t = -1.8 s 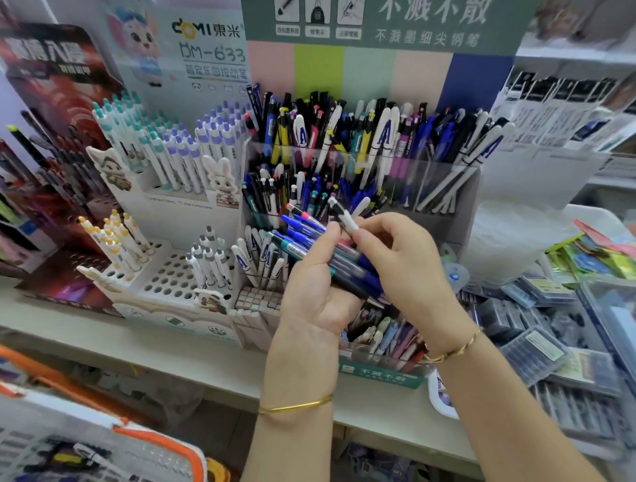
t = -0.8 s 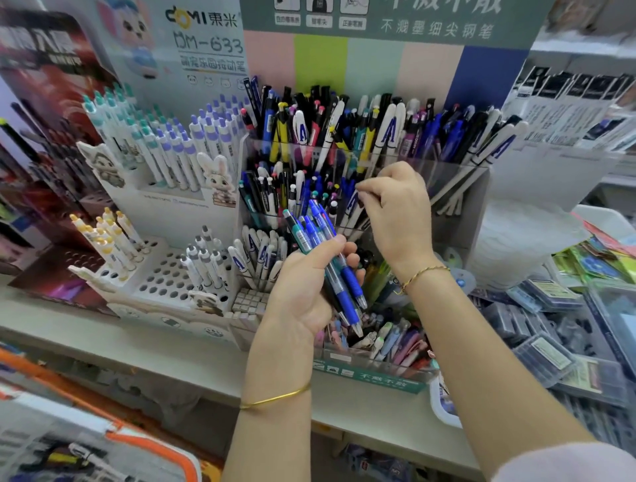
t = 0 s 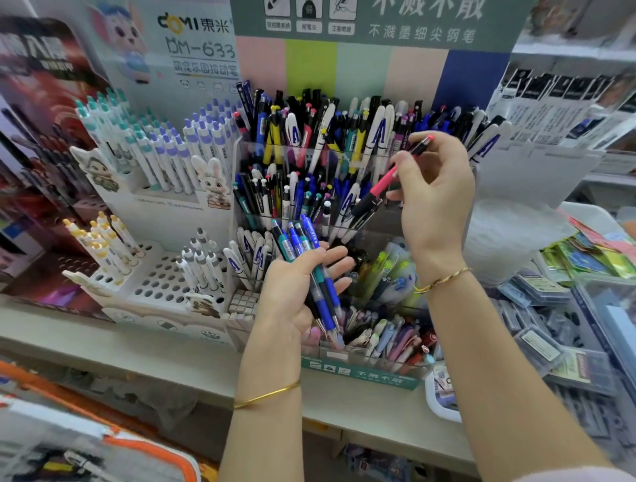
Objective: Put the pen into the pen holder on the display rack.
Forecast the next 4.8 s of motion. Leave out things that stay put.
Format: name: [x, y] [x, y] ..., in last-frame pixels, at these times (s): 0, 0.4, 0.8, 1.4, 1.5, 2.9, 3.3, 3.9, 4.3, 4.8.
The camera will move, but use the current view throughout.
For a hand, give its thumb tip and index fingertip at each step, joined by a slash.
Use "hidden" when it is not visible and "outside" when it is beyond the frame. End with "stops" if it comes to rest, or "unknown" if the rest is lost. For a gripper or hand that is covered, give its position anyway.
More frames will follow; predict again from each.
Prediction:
bunch of blue and teal pens: [313, 278] [314, 274] [331, 271] [345, 272] [332, 268] [334, 260] [333, 259] [354, 264] [329, 265] [333, 259]
pink pen with black grip: [386, 182] [354, 208] [352, 217] hidden hidden hidden hidden hidden hidden hidden
clear blue pen: [323, 268] [326, 258] [344, 255] [379, 234] [393, 205] [359, 194] [353, 209] [358, 212] stops
teal pen with black grip: hidden hidden hidden hidden hidden hidden [338, 244] [375, 250] [404, 192] [363, 215]
left hand: [327, 248]/[332, 243] [331, 246]/[336, 240] [348, 245]/[352, 240] [364, 243]/[364, 239] [348, 240]/[347, 238] [344, 236]/[337, 230] [344, 235]/[342, 225] [375, 247]/[380, 237] [340, 241]/[342, 230] [344, 235]/[343, 224]
right hand: [403, 152]/[409, 136] [361, 178]/[370, 176] [348, 197]/[367, 188] [380, 190]/[382, 187] [407, 161]/[414, 162] [378, 163]/[369, 173] [363, 187]/[361, 186] [370, 210]/[367, 210] [427, 151]/[432, 145] [368, 184]/[374, 182]

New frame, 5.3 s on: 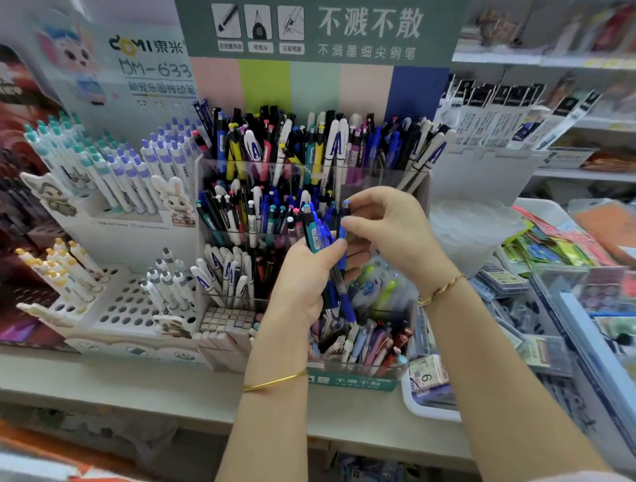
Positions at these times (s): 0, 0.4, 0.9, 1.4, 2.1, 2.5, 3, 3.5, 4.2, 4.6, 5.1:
bunch of blue and teal pens: [328, 260] [315, 262] [321, 256] [323, 251] [318, 258] [326, 259] hidden hidden hidden hidden hidden
blue pen with black grip: [343, 244] [370, 197] [347, 208] hidden hidden hidden hidden hidden hidden hidden hidden
clear blue pen: hidden [323, 267] [330, 263] [353, 234] [350, 213] hidden hidden hidden hidden hidden hidden
clear blue pen: hidden hidden [320, 259] [327, 251] [322, 258] [332, 254] [372, 188] [345, 214] [345, 214] hidden hidden
teal pen with black grip: [320, 253] [307, 252] [311, 244] [319, 245] [314, 248] [320, 249] [310, 251] [318, 252] [373, 202] [342, 224] hidden
left hand: [341, 241]/[351, 235] [324, 231]/[334, 227] [335, 236]/[339, 229] [345, 233]/[358, 235] [333, 251]/[335, 246] [346, 250]/[343, 236] [334, 238]/[334, 237] [341, 241]/[336, 244] [334, 244]/[332, 254] [329, 244]/[330, 253] [286, 264]/[289, 272]
right hand: [345, 215]/[345, 203] [380, 167]/[380, 155] [359, 203]/[356, 194] [356, 191]/[357, 202] [357, 206]/[361, 195] [338, 206]/[337, 216] [375, 165]/[375, 160] [354, 198]/[354, 201] [381, 166]/[384, 171] [336, 202]/[355, 213] [287, 240]/[302, 242]

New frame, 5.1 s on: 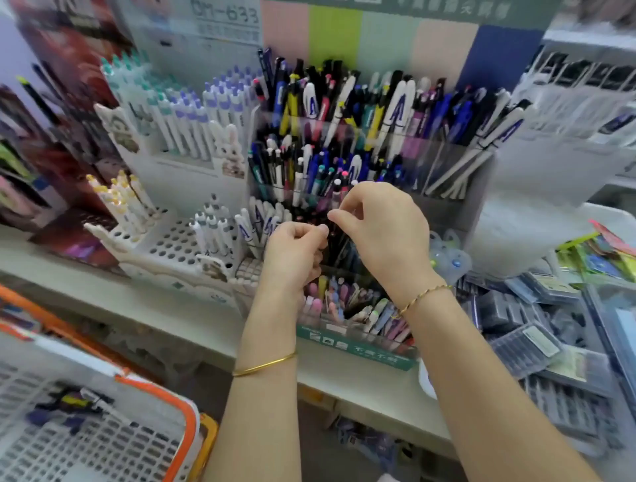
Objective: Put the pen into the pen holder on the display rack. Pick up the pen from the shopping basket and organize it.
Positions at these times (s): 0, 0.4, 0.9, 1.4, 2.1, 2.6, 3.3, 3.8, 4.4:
bunch of assorted pens: [75, 405] [75, 405] [75, 405] [78, 404] [49, 422] [98, 372] [343, 303] [323, 313] [324, 309]
purple pen with black grip: hidden hidden hidden hidden hidden [102, 357] [347, 288] [333, 291] [353, 291]
white capped pen with blue clip: [105, 406] [105, 406] [105, 406] [105, 406] [69, 434] [122, 406] [356, 335] [331, 339] [322, 337]
yellow pen with black grip: [74, 400] [74, 400] [74, 400] [58, 406] [33, 415] [70, 356] [325, 292] [308, 300] [310, 291]
left hand: [323, 227]/[324, 235] [86, 420]/[82, 434] [68, 402]/[60, 436] [85, 399]/[50, 416] [58, 403]/[54, 408] [121, 345]/[112, 351] [367, 284]/[356, 290] [339, 291]/[348, 299] [344, 297]/[350, 295]
right hand: [329, 202]/[342, 207] [76, 378]/[73, 376] [59, 365]/[49, 362] [48, 387]/[40, 386] [65, 388]/[51, 389] [120, 339]/[107, 338] [352, 337]/[372, 323] [357, 295]/[361, 307] [358, 266]/[353, 294]

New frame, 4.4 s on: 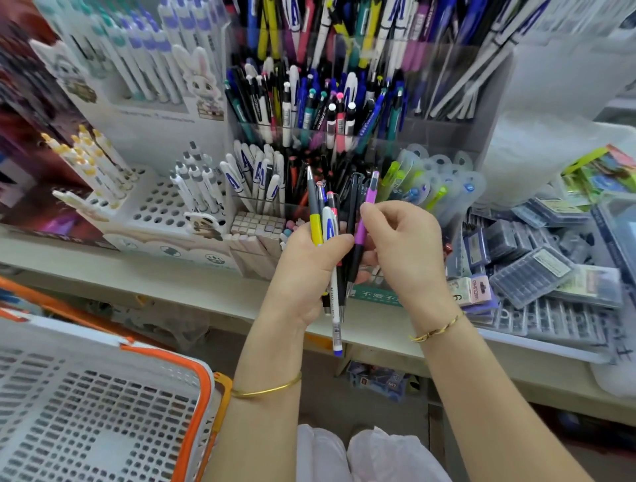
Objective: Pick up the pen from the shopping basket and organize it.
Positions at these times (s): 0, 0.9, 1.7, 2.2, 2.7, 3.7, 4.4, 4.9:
bunch of assorted pens: [333, 248] [320, 255] [318, 258] [309, 266] [297, 256] [352, 258] [350, 221] [355, 235]
purple pen with black grip: [363, 227] [390, 215] [369, 218] [388, 207] [376, 223] [360, 225] [372, 194] [378, 209]
slim black pen: [351, 219] [377, 210] [355, 216] [377, 213] [365, 223] hidden hidden hidden
pink pen with black grip: hidden [331, 253] [344, 258] [359, 248] [363, 264] [357, 261] [357, 223] [363, 230]
clear blue pen: hidden [322, 230] [331, 241] [351, 243] [353, 263] [348, 251] [348, 211] [357, 220]
white capped pen with blue clip: [333, 278] [319, 284] [322, 288] [317, 288] [310, 262] [340, 262] [333, 225] [344, 241]
white pen with black grip: hidden hidden hidden hidden [297, 263] [292, 250] [307, 210] [328, 234]
yellow pen with black grip: [316, 231] [305, 237] [309, 239] [299, 246] [275, 236] [263, 235] [284, 233] [291, 231]
left hand: [354, 233]/[361, 230] [343, 232]/[356, 226] [342, 242]/[358, 240] [329, 238]/[342, 243] [301, 219]/[319, 224] [279, 209]/[305, 211] [289, 207]/[312, 246] [318, 240]/[314, 242]
right hand: [367, 198]/[363, 230] [356, 205]/[357, 216] [332, 211]/[340, 232] [348, 196]/[355, 217] [328, 230]/[334, 239] [321, 251]/[325, 246] [313, 205]/[316, 206] [323, 216]/[330, 214]

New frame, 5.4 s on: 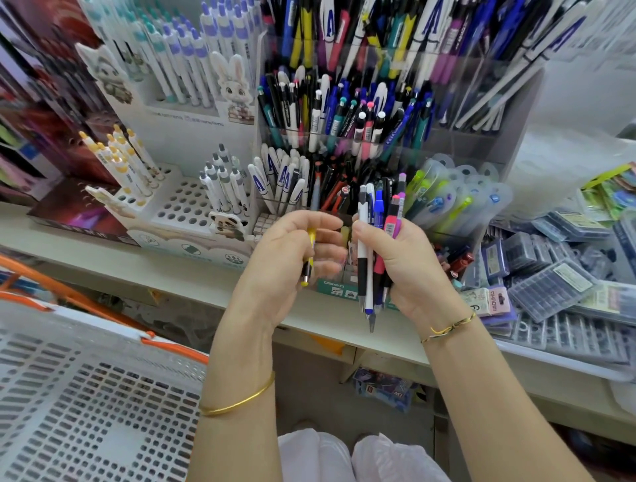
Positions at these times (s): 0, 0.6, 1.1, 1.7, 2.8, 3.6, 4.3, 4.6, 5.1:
bunch of assorted pens: [378, 244] [379, 230] [376, 239] [393, 223] [426, 167] [373, 160] [387, 155] [395, 157] [378, 162]
purple pen with black grip: [397, 219] [403, 200] [396, 204] [390, 194] [468, 137] [432, 110] [422, 120] stops
slim black pen: hidden hidden hidden hidden [436, 141] [386, 130] [410, 117] [425, 120] [448, 98]
pink pen with black grip: [386, 244] [390, 227] [393, 233] hidden [462, 168] [392, 164] [413, 154] [421, 159] [403, 164]
clear blue pen: [378, 234] [382, 220] [379, 224] hidden hidden hidden hidden hidden hidden
white capped pen with blue clip: [370, 248] [373, 235] [372, 241] hidden hidden hidden hidden hidden hidden
white pen with black grip: [363, 244] [363, 230] [363, 239] hidden [418, 150] [366, 143] [380, 138] [393, 139] hidden
yellow pen with black grip: [310, 244] [334, 240] [357, 247] hidden [412, 155] [355, 147] [373, 141] [385, 141] [366, 148]
left hand: [306, 259]/[341, 228] [338, 216]/[349, 237] [346, 205]/[383, 215] [406, 186]/[428, 181] [453, 120]/[467, 133] [396, 123]/[383, 123] [409, 120]/[407, 112] [425, 126]/[421, 118] [397, 121]/[382, 124]
right hand: [353, 223]/[353, 226] [348, 218]/[352, 208] [343, 230]/[341, 225] [370, 209]/[402, 210] [480, 67]/[459, 99] [443, 66]/[438, 70] [424, 101]/[435, 87] [423, 82]/[424, 84] [448, 73]/[464, 58]

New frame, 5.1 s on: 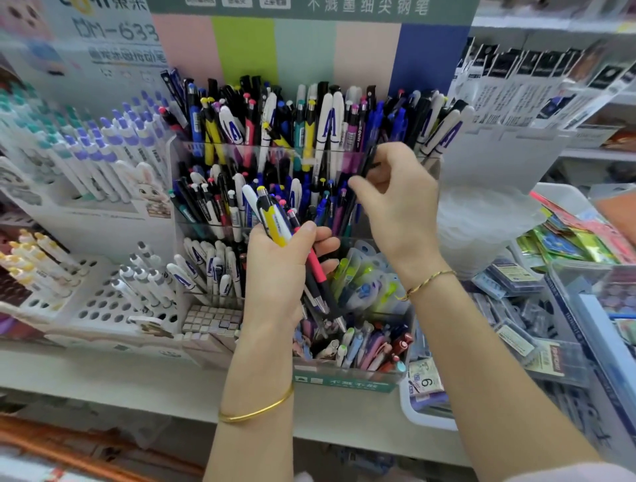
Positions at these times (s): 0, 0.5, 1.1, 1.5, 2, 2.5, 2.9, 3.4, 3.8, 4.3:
bunch of assorted pens: [298, 256] [307, 255] [309, 258] [313, 255] [310, 253] [316, 255] [323, 254] [307, 252] [310, 251] [325, 252]
pink pen with black grip: [316, 266] [328, 265] [379, 159] [345, 223] [342, 225] [342, 225] [342, 225] [342, 225] [342, 225] hidden
clear blue pen: hidden [307, 250] [319, 258] [329, 254] [381, 174] [356, 203] [356, 204] [355, 205] [355, 205] hidden
translucent black pen: hidden hidden hidden hidden [322, 258] [328, 264] [340, 259] [386, 179] [364, 198] hidden
white pen with black grip: hidden hidden hidden hidden hidden hidden hidden [310, 247] [313, 243] [331, 245]
yellow pen with black grip: [284, 244] [289, 243] [298, 247] [300, 246] [303, 245] [305, 246] [315, 246] [298, 252] [303, 247] [318, 255]
left hand: [310, 219]/[301, 216] [316, 214]/[310, 209] [322, 225]/[321, 218] [331, 223]/[332, 219] [331, 220]/[333, 223] [327, 224]/[333, 219] [341, 219]/[354, 212] [318, 225]/[328, 217] [324, 226]/[333, 221] [337, 227]/[349, 219]
right hand: [352, 172]/[363, 159] [350, 193]/[358, 198] [371, 157]/[376, 159] [347, 208]/[368, 207] [394, 130]/[392, 134] [355, 203]/[370, 200] [332, 206]/[332, 225] [406, 130]/[407, 134] [356, 173]/[366, 178] [369, 185]/[376, 189]

